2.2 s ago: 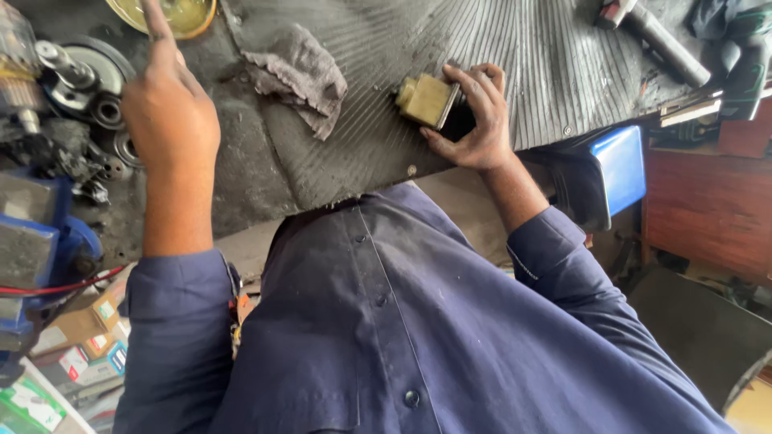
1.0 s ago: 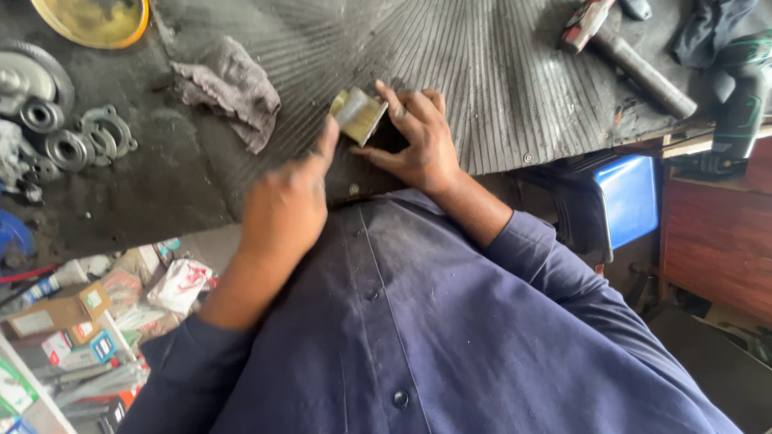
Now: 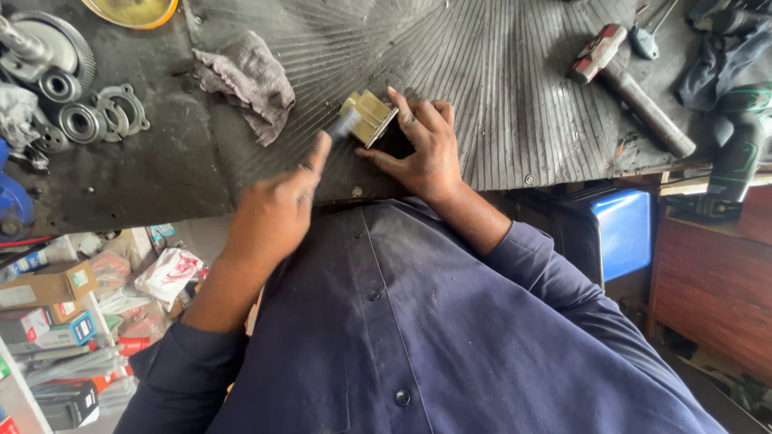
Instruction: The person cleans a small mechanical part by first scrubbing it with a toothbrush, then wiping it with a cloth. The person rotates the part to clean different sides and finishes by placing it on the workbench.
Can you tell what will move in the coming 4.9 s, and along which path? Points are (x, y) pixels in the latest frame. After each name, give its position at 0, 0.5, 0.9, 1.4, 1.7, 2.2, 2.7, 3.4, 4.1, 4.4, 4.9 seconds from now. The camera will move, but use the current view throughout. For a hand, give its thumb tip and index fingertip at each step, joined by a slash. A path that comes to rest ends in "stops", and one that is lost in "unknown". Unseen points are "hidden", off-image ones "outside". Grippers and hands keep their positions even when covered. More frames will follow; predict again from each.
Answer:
small yellowish mechanical part with metal flange: (369, 118) (380, 115) (372, 133) (381, 112) (388, 88) (391, 92) (388, 124) (381, 97) (384, 97) (393, 106) (408, 103)
blue toothbrush: (334, 133) (340, 124) (344, 118) (350, 108) (349, 110) (355, 106) (359, 102) (333, 116) (350, 108) (358, 109) (368, 93)
left hand: (312, 190)/(331, 142) (318, 180)/(333, 131) (325, 173)/(334, 120) (333, 166)/(337, 111) (333, 166)/(337, 112) (341, 161)/(346, 109) (340, 158)/(347, 102) (327, 167)/(322, 115) (342, 164)/(341, 106) (347, 164)/(350, 108) (360, 148)/(359, 92)
right hand: (367, 156)/(393, 87) (374, 149)/(406, 90) (371, 160)/(399, 104) (377, 137)/(418, 77) (389, 118)/(419, 67) (386, 120)/(412, 70) (400, 124)/(407, 86) (385, 115)/(409, 53) (378, 121)/(406, 63) (394, 105)/(421, 58) (404, 132)/(424, 62)

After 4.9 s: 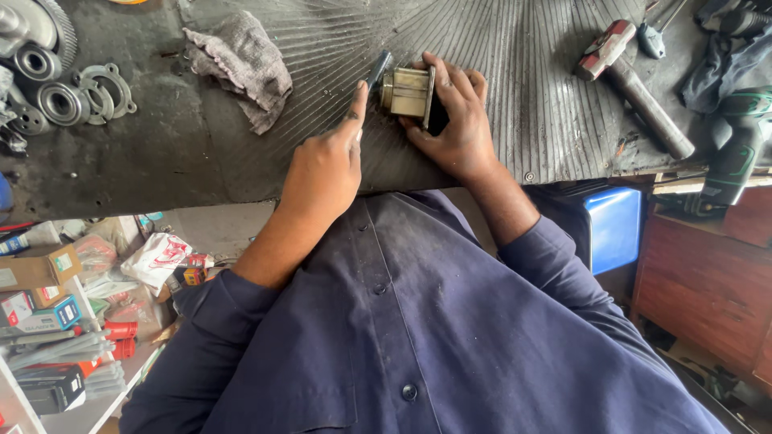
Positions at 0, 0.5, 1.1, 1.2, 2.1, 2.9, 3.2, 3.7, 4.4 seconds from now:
small yellowish mechanical part with metal flange: (409, 94) (407, 94) (405, 92) (404, 96) (393, 94) stops
blue toothbrush: (369, 82) (376, 92) (370, 78) (376, 90) (377, 93) hidden hidden outside (381, 94)
left hand: (359, 139)/(360, 81) (357, 152)/(365, 92) (355, 136)/(364, 76) (358, 150)/(370, 90) (354, 156)/(377, 98) (114, 16)/outside (142, 25)/outside (134, 12)/outside (352, 143)/(365, 91)
right hand: (404, 123)/(428, 52) (399, 119)/(429, 59) (400, 135)/(435, 56) (396, 136)/(431, 59) (381, 136)/(425, 69) stops

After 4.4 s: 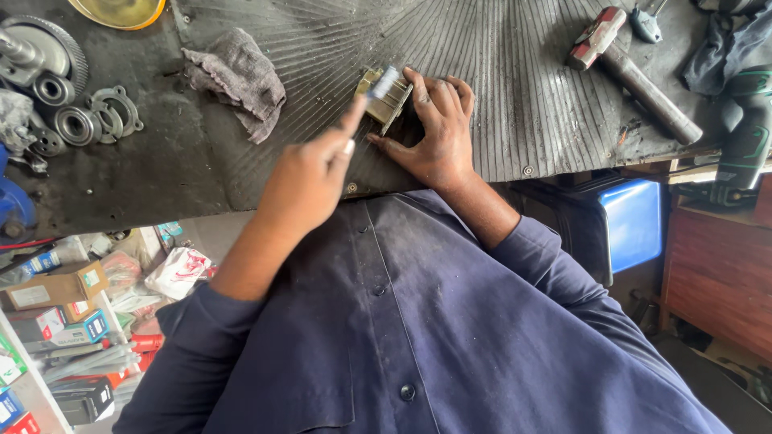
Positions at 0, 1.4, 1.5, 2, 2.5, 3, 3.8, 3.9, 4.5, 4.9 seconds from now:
small yellowish mechanical part with metal flange: (385, 98) (383, 103) (382, 102) (360, 109) (365, 115) (365, 115) (376, 101) (376, 100) (396, 95) (387, 100)
blue toothbrush: (370, 98) (353, 105) (346, 130) (344, 149) (338, 141) (335, 127) (344, 125) (349, 124) (344, 126) (355, 117)
left hand: (346, 147)/(355, 96) (335, 155)/(343, 110) (341, 156)/(340, 119) (334, 158)/(327, 172) (330, 150)/(322, 170) (330, 131)/(319, 150) (338, 128)/(326, 156) (340, 127)/(329, 151) (334, 139)/(330, 168) (352, 130)/(349, 160)
right hand: (374, 141)/(410, 67) (371, 144)/(409, 78) (371, 144)/(409, 80) (356, 153)/(387, 90) (357, 153)/(392, 102) (360, 146)/(385, 98) (365, 146)/(401, 85) (366, 143)/(403, 83) (401, 112)/(428, 66) (384, 130)/(421, 76)

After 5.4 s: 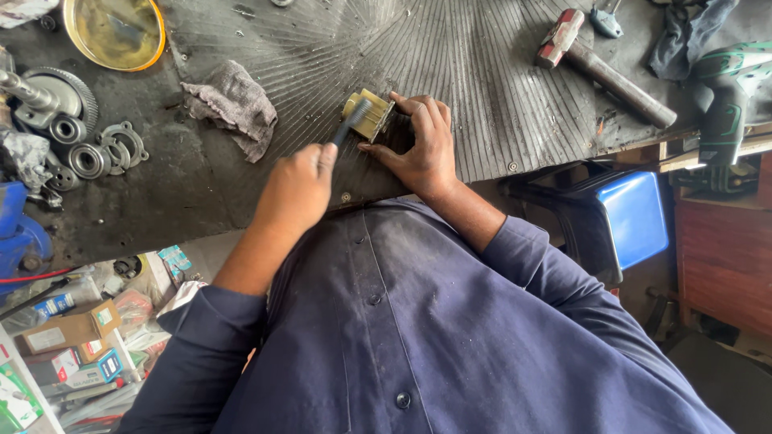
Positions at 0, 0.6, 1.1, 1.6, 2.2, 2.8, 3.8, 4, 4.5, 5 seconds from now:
small yellowish mechanical part with metal flange: (368, 115) (373, 127) (367, 119) (368, 119) (367, 120) (364, 116) (382, 103) (377, 109) stops
blue toothbrush: (338, 139) (305, 150) (314, 133) (327, 121) (331, 128) (308, 123) (339, 111) (345, 109) (345, 138) (346, 136)
left hand: (339, 149)/(329, 170) (304, 163)/(296, 149) (318, 143)/(309, 145) (335, 139)/(326, 132) (340, 144)/(331, 139) (312, 134)/(306, 136) (331, 151)/(335, 111) (339, 151)/(334, 102) (328, 192)/(331, 132) (330, 190)/(331, 130)
right hand: (365, 148)/(395, 96) (379, 137)/(383, 106) (366, 144)/(388, 99) (368, 144)/(388, 103) (367, 145)/(388, 104) (372, 139)/(393, 101) (388, 126)/(390, 78) (375, 135)/(389, 87) stops

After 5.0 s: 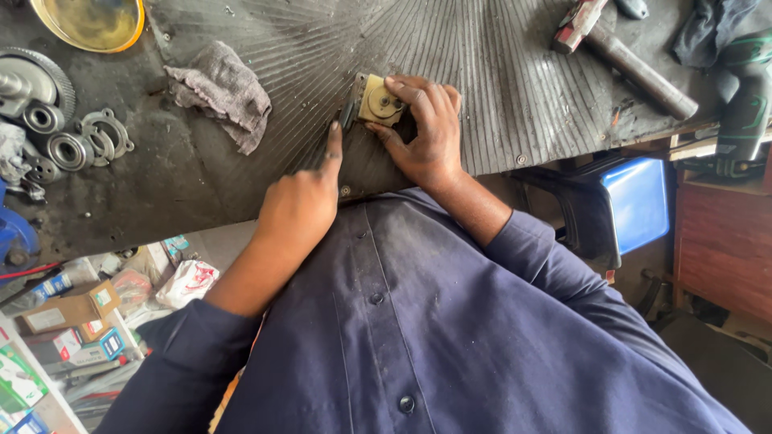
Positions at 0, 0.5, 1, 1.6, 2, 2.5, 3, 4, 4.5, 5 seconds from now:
small yellowish mechanical part with metal flange: (380, 100) (379, 101) (379, 101) (383, 102) (380, 104) (376, 106) (361, 107) (366, 109) (354, 111) (364, 109)
blue toothbrush: (345, 124) (353, 103) (354, 102) (363, 86) (355, 98) (341, 102) (351, 101) (362, 93) (340, 111) (342, 133)
left hand: (329, 181)/(330, 117) (336, 167)/(339, 105) (339, 162)/(339, 103) (340, 151)/(346, 88) (337, 159)/(342, 101) (332, 159)/(329, 105) (338, 157)/(333, 96) (339, 152)/(341, 92) (321, 170)/(322, 107) (330, 180)/(328, 124)
right hand: (372, 128)/(392, 80) (371, 127)/(394, 82) (370, 127)/(393, 83) (373, 126)/(394, 83) (371, 129)/(392, 86) (362, 141)/(397, 82) (368, 138)/(375, 86) (362, 133)/(384, 89) (357, 151)/(372, 75) (376, 141)/(382, 88)

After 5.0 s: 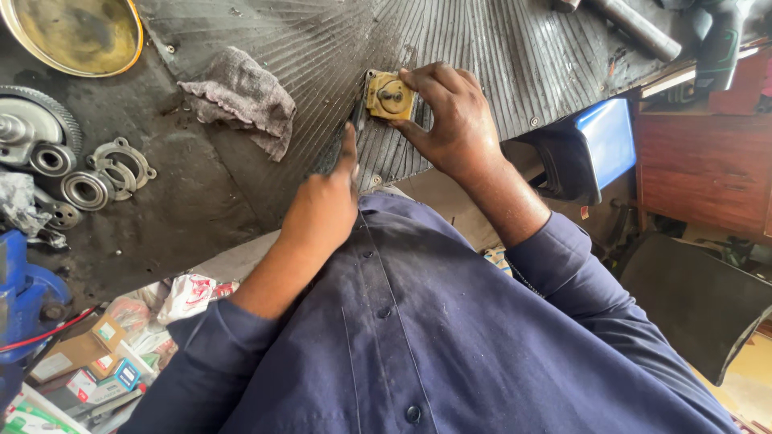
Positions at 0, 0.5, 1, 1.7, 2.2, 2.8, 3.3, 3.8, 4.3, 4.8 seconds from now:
small yellowish mechanical part with metal flange: (390, 96) (390, 95) (389, 107) (390, 106) (389, 115) (389, 111) (400, 99) stops
blue toothbrush: (356, 122) (351, 117) (361, 128) (360, 85) (327, 118) (282, 105) (294, 29) stops
gray cloth rag: (242, 100) (242, 100) (242, 100) (242, 100) (242, 100) (242, 100) (259, 103) (404, 175) (412, 168) (448, 163)
left hand: (356, 171)/(345, 115) (350, 164)/(338, 113) (363, 180)/(347, 128) (363, 139)/(350, 84) (329, 166)/(324, 112) (294, 140)/(270, 80) (251, 125)/(248, 99) (393, 140)/(377, 147) (338, 167)/(331, 168) (328, 154)/(318, 174)
right hand: (400, 126)/(404, 72) (386, 132)/(416, 74) (396, 128)/(403, 79) (392, 125)/(408, 76) (406, 98)/(405, 60) (394, 80)/(401, 72) (456, 93)/(467, 60) (479, 158)/(476, 98) (490, 146)/(486, 144) (547, 97)/(540, 96)

